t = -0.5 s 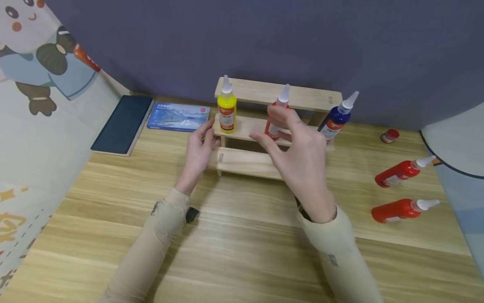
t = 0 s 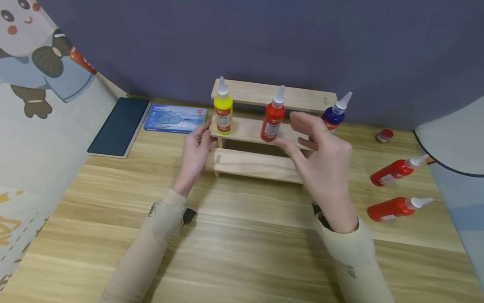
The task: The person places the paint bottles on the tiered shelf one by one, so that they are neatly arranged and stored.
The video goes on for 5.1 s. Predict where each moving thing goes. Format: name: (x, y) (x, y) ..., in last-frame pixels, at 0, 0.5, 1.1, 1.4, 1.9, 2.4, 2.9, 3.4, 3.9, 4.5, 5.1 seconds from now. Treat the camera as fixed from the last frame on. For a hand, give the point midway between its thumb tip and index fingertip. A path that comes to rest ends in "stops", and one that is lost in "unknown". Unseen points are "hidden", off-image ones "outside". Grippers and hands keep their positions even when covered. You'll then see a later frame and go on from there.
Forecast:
right hand: (287, 128) (310, 138) (339, 143) (355, 145) (380, 149) (413, 159) (445, 171) (437, 188) (420, 197) (412, 203) (408, 205)

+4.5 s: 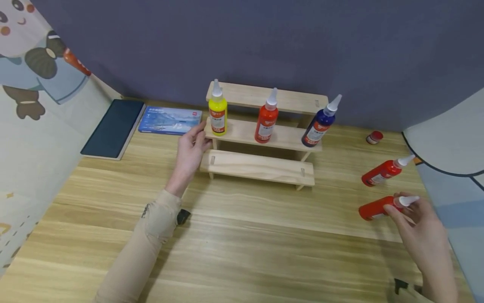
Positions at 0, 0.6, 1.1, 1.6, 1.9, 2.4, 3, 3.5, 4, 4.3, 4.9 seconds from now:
orange-red paint bottle: (382, 207) (382, 207) (382, 208) (383, 208) (382, 207) (380, 199) (371, 181) (360, 176) (345, 172) (337, 172) (328, 168)
right hand: (400, 202) (397, 204) (394, 206) (394, 206) (394, 204) (393, 197) (382, 177) (371, 174) (354, 172) (345, 168) (334, 165)

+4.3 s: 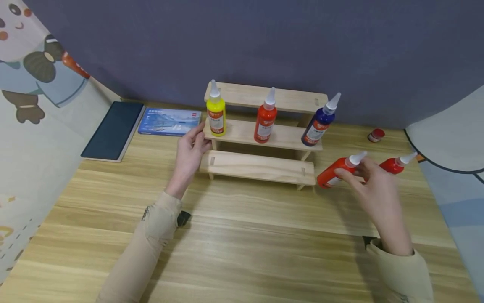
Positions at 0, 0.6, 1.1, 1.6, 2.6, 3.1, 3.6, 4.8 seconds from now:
orange-red paint bottle: (337, 172) (328, 168) (321, 165) (315, 164) stops
right hand: (346, 167) (334, 164) (328, 161) (321, 159) (339, 154) (379, 153) (398, 159) (416, 163)

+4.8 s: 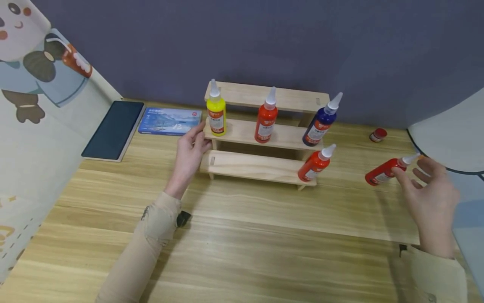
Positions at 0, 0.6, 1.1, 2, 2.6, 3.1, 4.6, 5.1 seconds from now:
red paint bottle: (387, 171) (387, 171) (387, 171) (387, 172) (385, 169) (378, 170) (330, 184) (308, 175)
right hand: (418, 164) (403, 164) (402, 166) (405, 167) (403, 165) (394, 168) (341, 182) (315, 174)

